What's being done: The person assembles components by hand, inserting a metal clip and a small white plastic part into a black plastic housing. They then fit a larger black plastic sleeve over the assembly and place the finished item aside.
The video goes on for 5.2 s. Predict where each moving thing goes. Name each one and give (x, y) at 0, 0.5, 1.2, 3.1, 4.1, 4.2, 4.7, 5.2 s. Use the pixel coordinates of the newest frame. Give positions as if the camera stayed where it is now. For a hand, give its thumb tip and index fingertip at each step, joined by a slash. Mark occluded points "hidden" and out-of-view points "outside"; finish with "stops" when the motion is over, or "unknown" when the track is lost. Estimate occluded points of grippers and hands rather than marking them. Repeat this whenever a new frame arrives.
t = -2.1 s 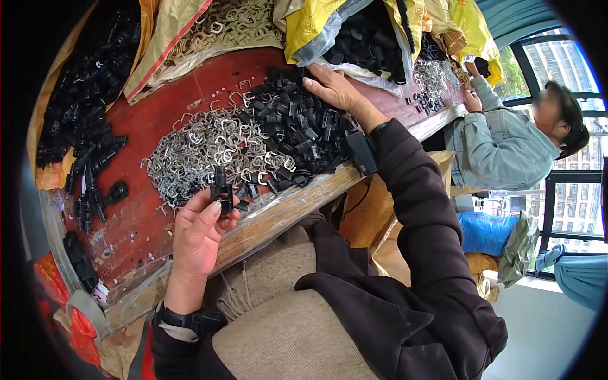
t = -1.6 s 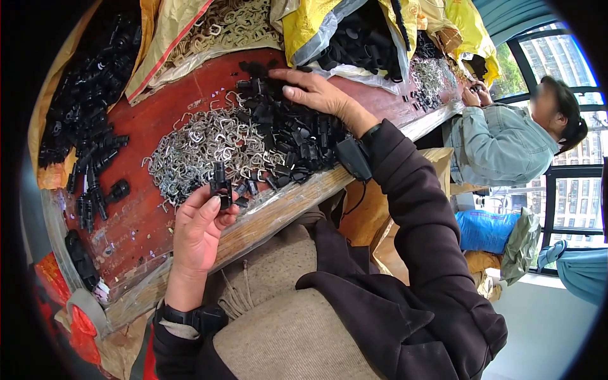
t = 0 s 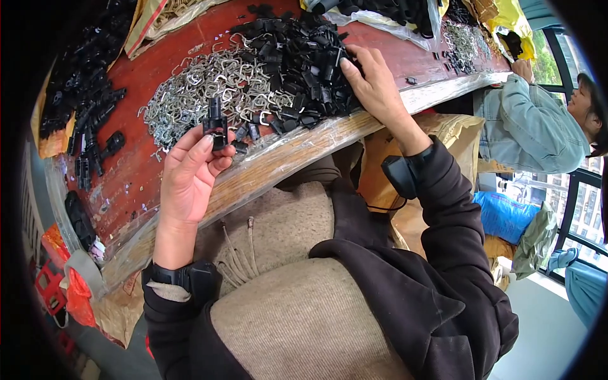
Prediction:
black plastic housing: hidden (218, 125) (215, 128) (179, 119) (190, 119) (192, 118) (198, 116) (197, 115)
pile of small black plastic pieces: (304, 68) (314, 69) (295, 64) (301, 52) stops
right hand: (345, 65)/(355, 47) (371, 87)/(385, 68) (311, 102)/(334, 49) (235, 140)/(226, 128) (237, 141)/(232, 131) (238, 142)/(233, 132) (240, 112)/(237, 104) (243, 124)/(238, 116)

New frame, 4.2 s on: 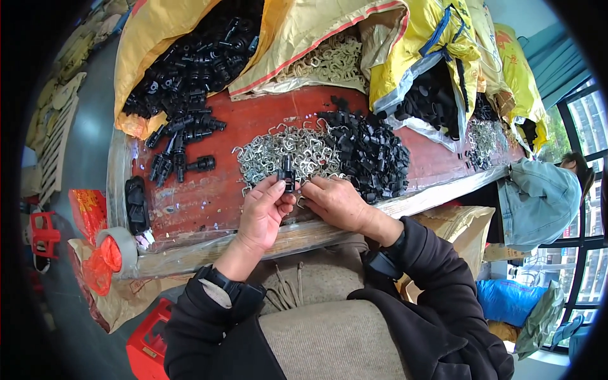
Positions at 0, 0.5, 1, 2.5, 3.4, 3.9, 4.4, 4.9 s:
black plastic housing: (287, 174) (292, 174) (293, 174) (297, 175) (301, 172) (304, 180) (303, 178) (298, 177)
small white plastic part: hidden hidden hidden (339, 150) (299, 179) (303, 188) stops
small black plastic piece: hidden hidden hidden hidden hidden hidden (347, 110) (334, 142)
left hand: (278, 183)/(285, 179) (284, 185)/(292, 181) (286, 184)/(298, 178) (288, 185)/(299, 179) (294, 185)/(302, 178) (297, 188)/(308, 185) (297, 187)/(306, 185) (294, 186)/(303, 182)
right hand: (311, 203)/(309, 194) (320, 182)/(319, 175) (321, 191)/(318, 184) (345, 139)/(341, 146) (302, 176)/(304, 174) (345, 97)/(342, 88) (347, 113)/(344, 103) (339, 143)/(333, 131)

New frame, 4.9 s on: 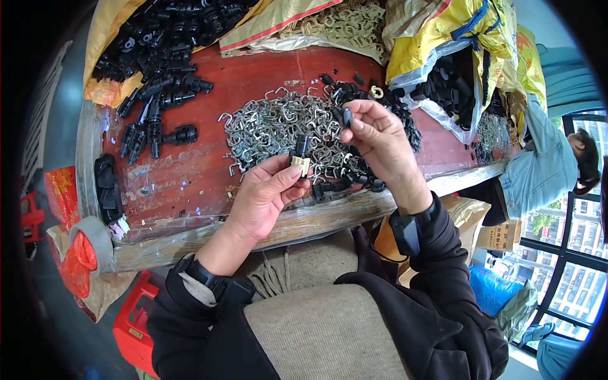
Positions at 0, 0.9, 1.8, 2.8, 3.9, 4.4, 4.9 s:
black plastic housing: (300, 156) (302, 154) (299, 165) (280, 146) (336, 127) (321, 150) (320, 145)
small white plastic part: (300, 166) (302, 162) hidden (278, 157) (321, 123) (321, 146) (319, 141)
small black plastic piece: (347, 118) (311, 169) hidden hidden hidden hidden hidden
large black plastic sleeve: hidden hidden hidden (401, 92) (383, 137) (359, 154) (347, 151)
left hand: (295, 168)/(305, 161) (292, 165)/(303, 157) (289, 166)/(300, 165) (266, 154)/(278, 148) (316, 128)/(321, 116) (326, 147)/(327, 142) (326, 143)/(327, 139)
right hand: (354, 120)/(347, 104) (315, 173)/(313, 157) (304, 171)/(301, 152) (403, 103)/(414, 87) (397, 110)/(366, 119) (376, 111)/(340, 121) (367, 104)/(331, 121)

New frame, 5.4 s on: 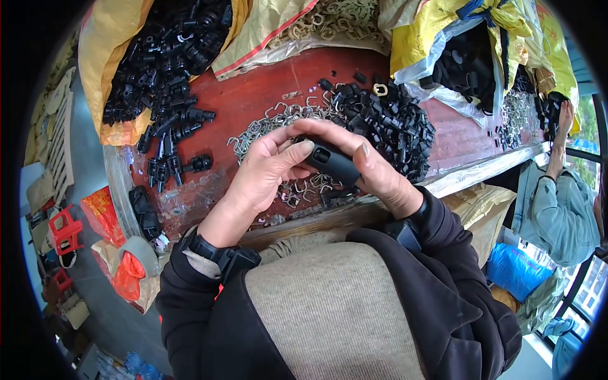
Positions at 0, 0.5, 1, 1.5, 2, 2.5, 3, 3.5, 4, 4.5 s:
black plastic housing: (198, 164) (198, 164) (198, 164) (198, 164) (198, 167) (199, 165) (199, 164) (220, 152) (231, 136) (223, 131)
large black plastic sleeve: (332, 162) (340, 168) (347, 176) (468, 213) hidden hidden hidden hidden hidden hidden
left hand: (305, 142)/(311, 129) (323, 174)/(324, 134) (326, 178)/(325, 138) (259, 150)/(253, 121) (201, 169)/(193, 149) (203, 170)/(196, 153) (200, 166)/(196, 153) (202, 155)/(208, 143) (213, 138)/(231, 127) (210, 134)/(228, 125)
right hand: (374, 146)/(305, 121) (373, 160)/(312, 131) (379, 169)/(321, 146) (481, 207)/(462, 191) (448, 164)/(448, 155) (402, 91)/(395, 82) (403, 91)/(398, 82) (386, 99)/(382, 89) (377, 69)/(379, 56) (359, 99)/(351, 84)

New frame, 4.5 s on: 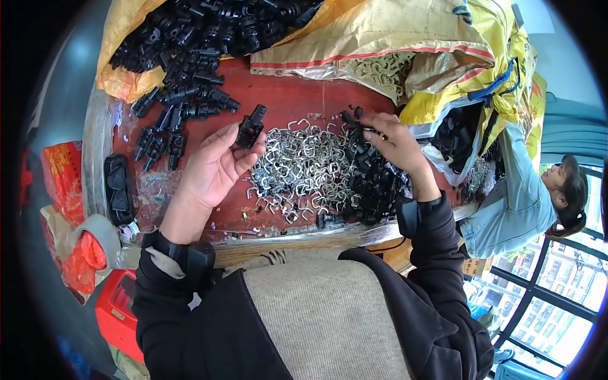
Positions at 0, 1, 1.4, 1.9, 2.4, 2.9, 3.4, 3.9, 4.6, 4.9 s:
black plastic housing: (251, 127) (236, 142) (251, 148) (267, 155) (271, 155) (272, 158) (276, 157) (267, 151) stops
U-shaped metal clip: hidden hidden (321, 149) (310, 155) (299, 159) (297, 170) (293, 159) (310, 157) (302, 174) (298, 180)
left hand: (231, 125)/(251, 123) (240, 133)/(262, 131) unknown
right hand: (367, 138)/(364, 122) (324, 130)/(322, 120) (325, 150)/(327, 145) (321, 149)/(316, 153) (304, 155)/(306, 159) (300, 159)/(299, 161) (298, 156)/(307, 158) (313, 159)/(322, 159) (295, 181)/(292, 174) (300, 176)/(303, 173)

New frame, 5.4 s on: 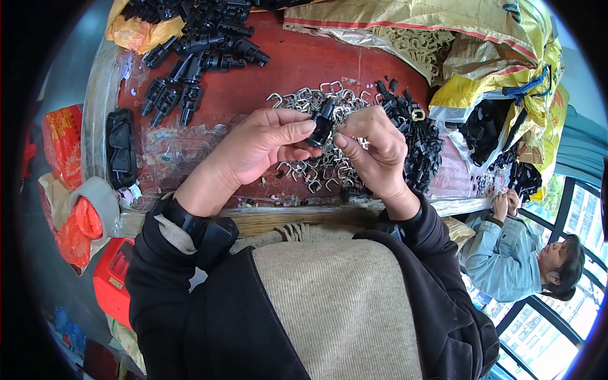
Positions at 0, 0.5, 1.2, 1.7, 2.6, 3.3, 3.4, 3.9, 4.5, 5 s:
black plastic housing: (322, 123) (321, 129) (323, 130) (321, 127) (299, 98) (304, 104) (305, 106) (321, 126) (323, 131) (319, 126)
U-shaped metal clip: (333, 137) (318, 142) (324, 135) (325, 131) (326, 123) (315, 123) (316, 124) (318, 140) hidden hidden
left hand: (303, 120)/(317, 122) (309, 126)/(321, 131) (309, 128)/(322, 129) (310, 128)/(322, 127) (290, 99)/(319, 103) (288, 104)/(318, 103) (292, 107)/(318, 106) (310, 123)/(323, 130) (312, 128)/(326, 139) (303, 120)/(323, 128)
right hand: (335, 138)/(343, 132) (325, 141)/(327, 131) (332, 158)/(334, 133) (319, 166)/(326, 134) (329, 131)/(334, 126) (321, 131)/(323, 122) (322, 130)/(324, 121) (326, 143)/(328, 136) (327, 145)/(330, 140) (361, 130)/(363, 127)

